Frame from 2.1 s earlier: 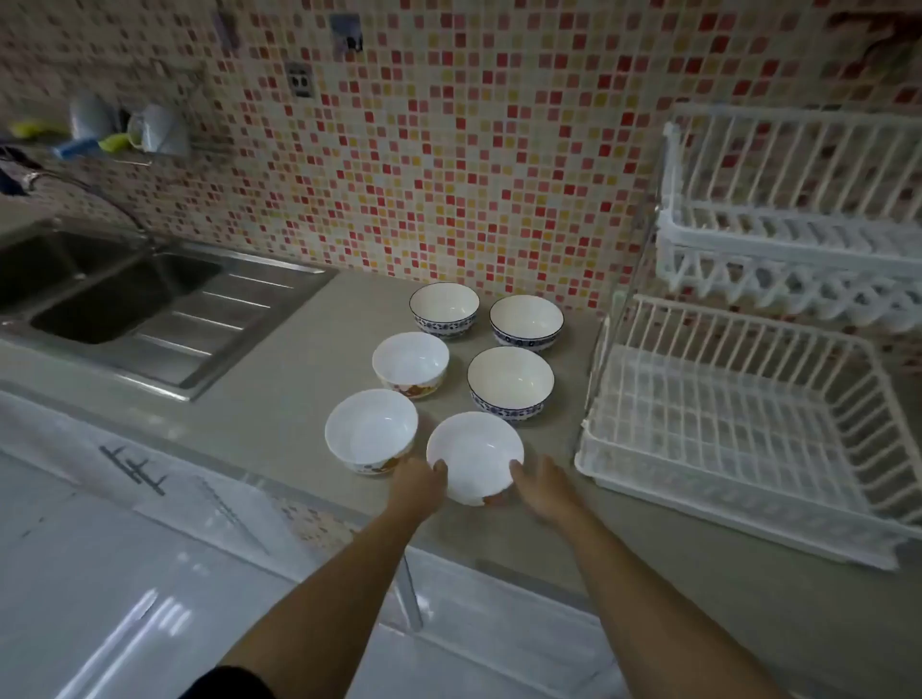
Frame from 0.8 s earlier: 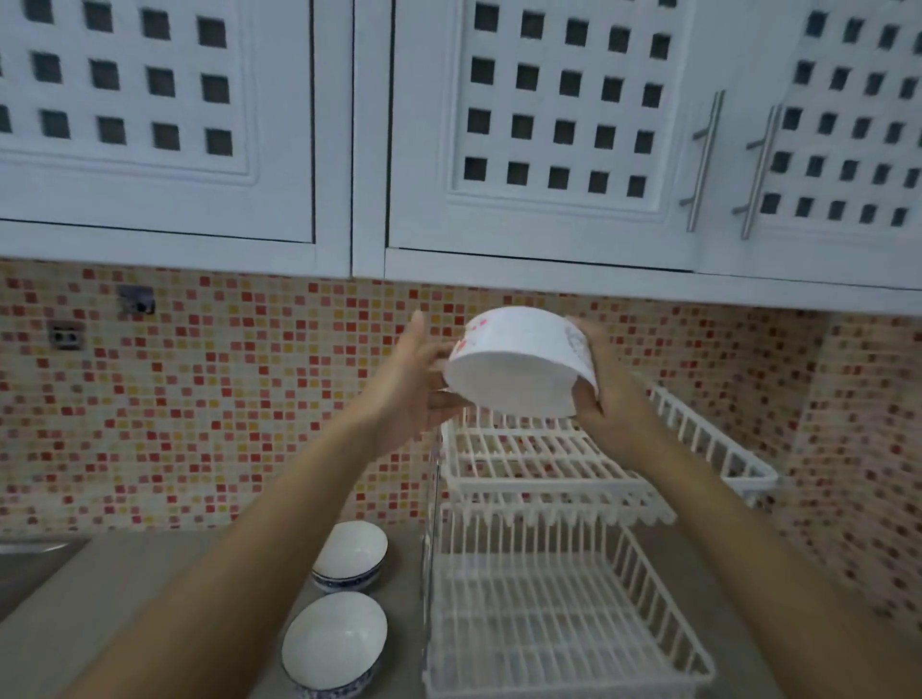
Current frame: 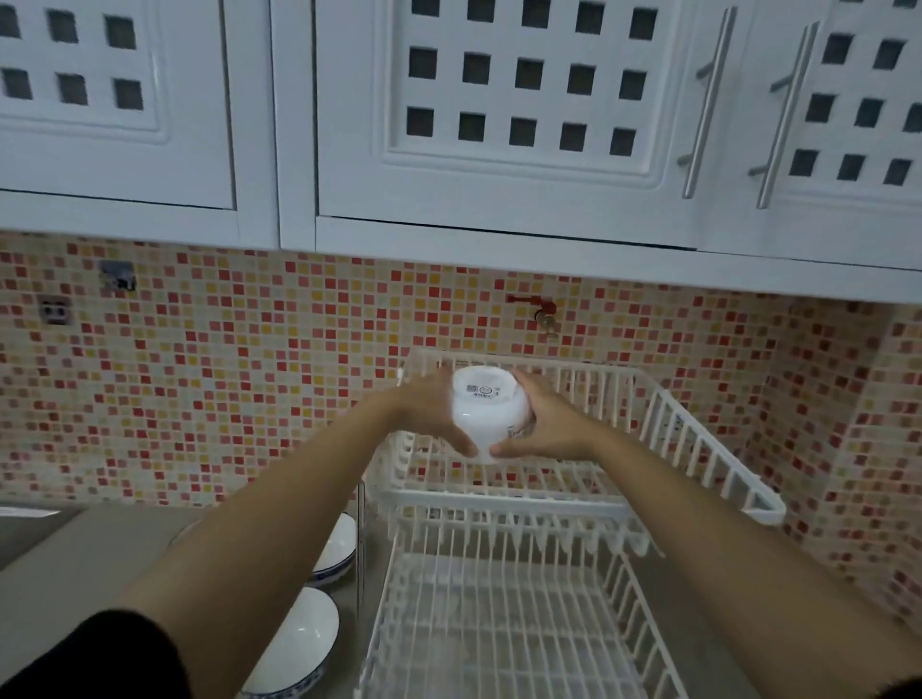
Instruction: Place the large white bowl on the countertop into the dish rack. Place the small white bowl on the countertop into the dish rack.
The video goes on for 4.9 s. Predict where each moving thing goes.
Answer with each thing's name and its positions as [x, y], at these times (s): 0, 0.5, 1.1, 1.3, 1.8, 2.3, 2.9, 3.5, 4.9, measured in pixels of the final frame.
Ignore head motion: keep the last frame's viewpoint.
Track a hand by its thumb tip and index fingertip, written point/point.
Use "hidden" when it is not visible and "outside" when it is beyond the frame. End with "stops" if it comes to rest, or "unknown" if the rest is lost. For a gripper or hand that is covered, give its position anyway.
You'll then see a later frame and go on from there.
white bowl with small red and grey print: [488, 408] [481, 427] [466, 438] [466, 438] [466, 438] [466, 438] [466, 438] [466, 438] hidden
white bowl with cartoon print: outside outside outside outside outside outside [356, 352] [506, 367] [476, 437]
left hand: [476, 466]/[469, 388] [473, 471]/[461, 407] [344, 371]/[332, 332] [190, 450]/[181, 417] outside outside [260, 347]/[277, 315] [486, 375]/[475, 324] [333, 328]/[329, 304]
right hand: [488, 454]/[495, 374] [480, 464]/[482, 400] [362, 363]/[395, 317] [182, 462]/[233, 409] outside/[146, 698] outside/[122, 695] [393, 333]/[399, 310] [507, 386]/[525, 321] [364, 310]/[391, 282]

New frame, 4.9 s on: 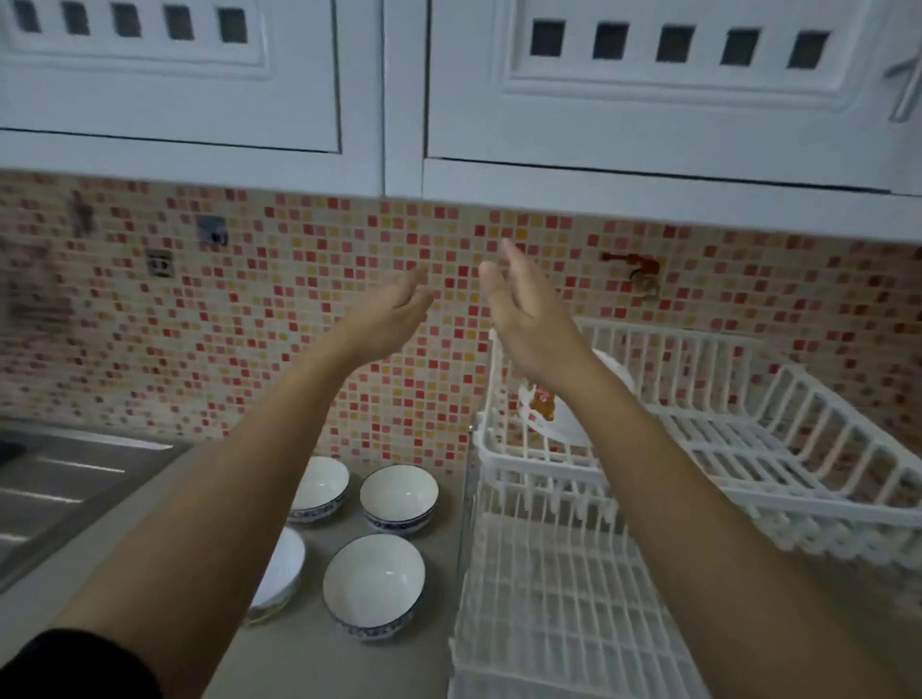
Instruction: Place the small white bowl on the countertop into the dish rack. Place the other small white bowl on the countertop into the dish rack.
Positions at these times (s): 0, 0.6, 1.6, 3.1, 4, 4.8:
white bowl with brown bear print: [277, 572] [264, 576] [254, 452] [614, 341] [587, 387] [583, 388]
left hand: [435, 285]/[427, 258] [190, 543]/[184, 544] [157, 476]/[169, 461] [627, 354]/[599, 279] [575, 451]/[563, 317] [486, 306]/[476, 262]
right hand: [482, 264]/[502, 234] [252, 567]/[294, 549] [239, 486]/[265, 464] [653, 394]/[663, 284] [589, 456]/[615, 332] [544, 345]/[574, 277]

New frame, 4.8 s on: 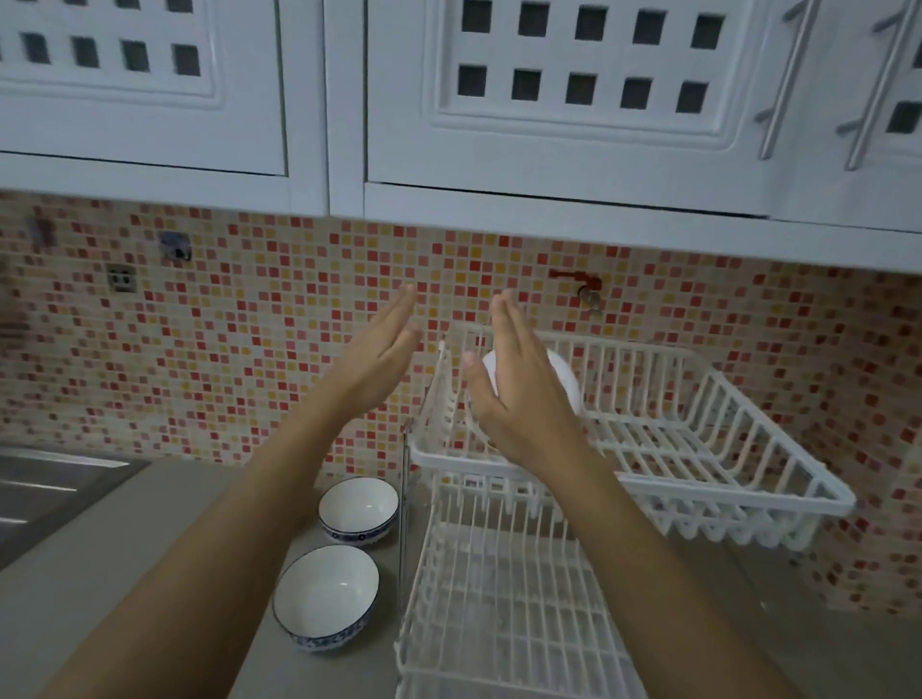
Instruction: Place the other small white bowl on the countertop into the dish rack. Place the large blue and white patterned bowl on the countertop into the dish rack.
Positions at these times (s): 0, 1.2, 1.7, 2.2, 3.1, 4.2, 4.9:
large blue and white floral bowl: [327, 597] [330, 598] [290, 496] [289, 315] [691, 350] [698, 371] [656, 409]
left hand: [419, 316]/[413, 276] [276, 605]/[276, 601] [214, 509]/[238, 486] [195, 316]/[216, 307] [632, 346]/[633, 332] [709, 371]/[650, 312] [672, 432]/[658, 388]
right hand: [464, 350]/[495, 289] [356, 622]/[368, 630] [309, 519]/[329, 505] [304, 339]/[323, 309] [757, 382]/[711, 358] [744, 420]/[725, 316] [682, 440]/[656, 371]

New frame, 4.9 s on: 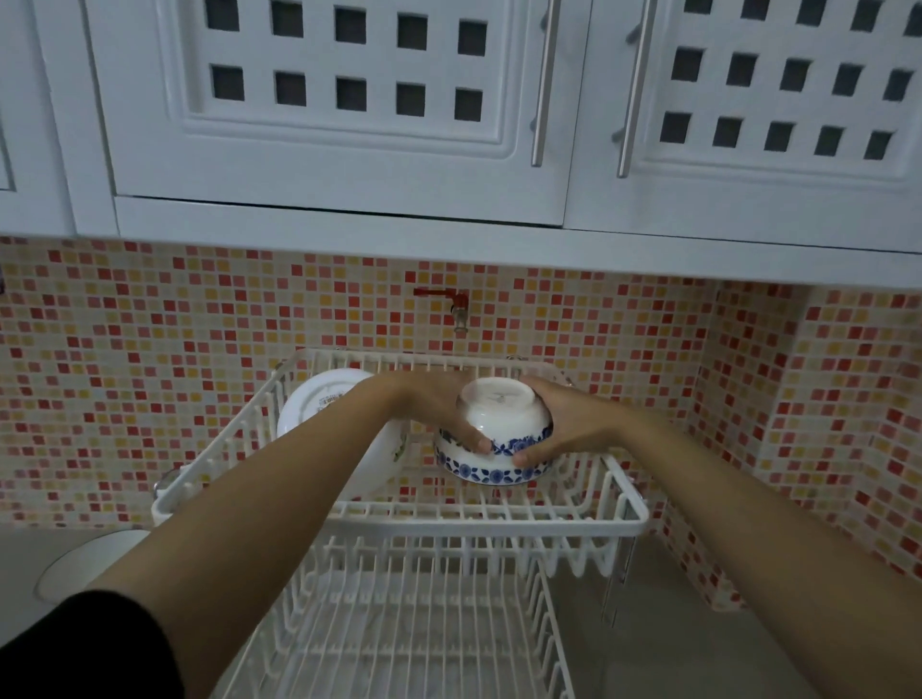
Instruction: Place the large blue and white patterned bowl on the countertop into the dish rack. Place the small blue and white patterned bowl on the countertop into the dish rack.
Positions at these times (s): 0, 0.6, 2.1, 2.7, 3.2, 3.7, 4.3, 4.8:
large blue and white floral bowl: [494, 431] [486, 445] hidden hidden hidden [479, 465] stops
blue and white bowl with dark patterned band: [182, 574] [182, 574] [182, 574] [207, 566] [199, 562] [83, 466] outside [385, 352]
left hand: [495, 457]/[499, 407] [484, 470]/[472, 420] outside [165, 568]/[165, 599] [150, 582]/[155, 574] [9, 499]/[33, 478] outside [286, 327]/[327, 349]
right hand: [510, 464]/[497, 390] [505, 477]/[490, 401] [31, 520]/[96, 472] [233, 566]/[261, 584] [221, 580]/[252, 565] [129, 491]/[183, 460] [122, 372]/[175, 331] [482, 357]/[476, 310]

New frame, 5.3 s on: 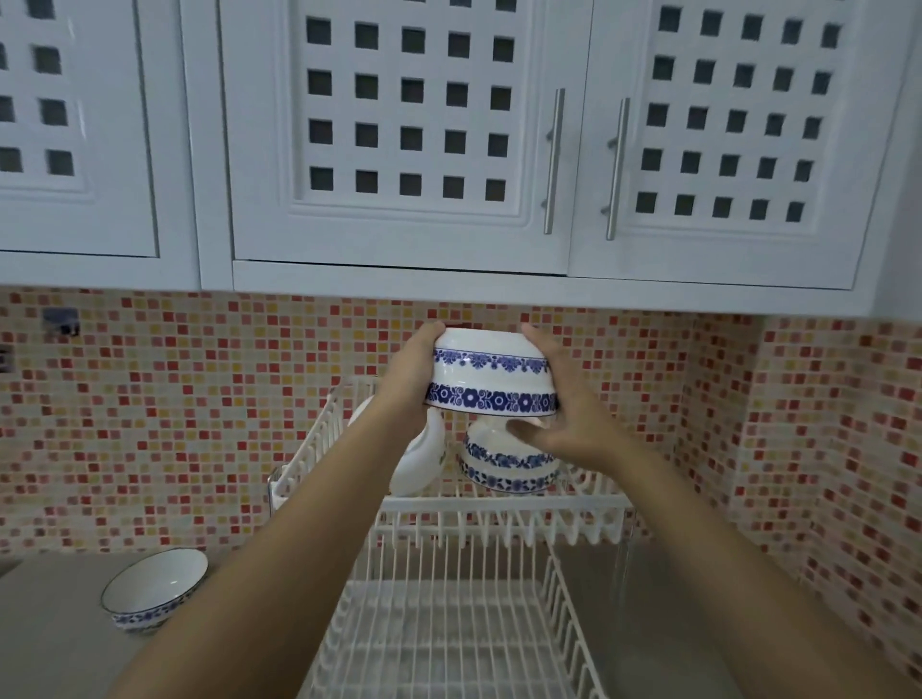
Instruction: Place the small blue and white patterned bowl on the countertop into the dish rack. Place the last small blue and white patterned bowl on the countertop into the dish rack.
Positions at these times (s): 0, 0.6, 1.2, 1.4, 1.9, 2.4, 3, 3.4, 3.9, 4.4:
blue and white bowl with dark patterned band: [491, 372] [515, 371] [526, 414] [519, 423] [513, 434] [504, 444] stops
small blue and white floral bowl: [154, 588] [154, 588] [154, 588] [154, 588] [154, 588] [154, 588] [154, 588] [152, 582] [171, 583] [135, 459]
left hand: [447, 326]/[463, 347] [518, 374]/[500, 345] [529, 440]/[527, 400] [522, 449]/[520, 409] [522, 456]/[502, 402] [397, 325]/[393, 300] [56, 490]/[63, 467] [106, 579]/[92, 575] [113, 605]/[111, 593] [53, 474]/[76, 455]
right hand: [501, 428]/[513, 329] [526, 401]/[547, 329] [532, 448]/[530, 388] [528, 454]/[525, 397] [526, 460]/[524, 407] [419, 368]/[444, 333] [112, 495]/[161, 460] [166, 566]/[216, 552] [178, 599]/[194, 584] [146, 466]/[173, 443]

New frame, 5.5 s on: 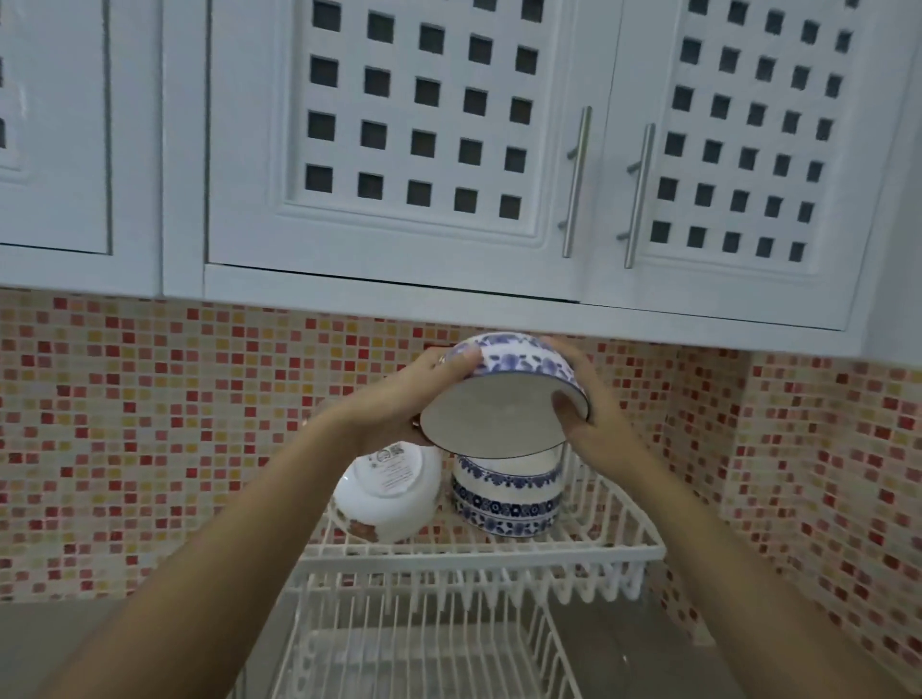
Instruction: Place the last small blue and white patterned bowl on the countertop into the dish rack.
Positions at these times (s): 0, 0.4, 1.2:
small blue and white floral bowl: [504, 395] [533, 416] [527, 475]
left hand: [485, 353]/[488, 363] [527, 457]/[515, 375] [510, 539]/[517, 411]
right hand: [542, 385]/[535, 339] [567, 477]/[553, 361] [543, 535]/[537, 418]

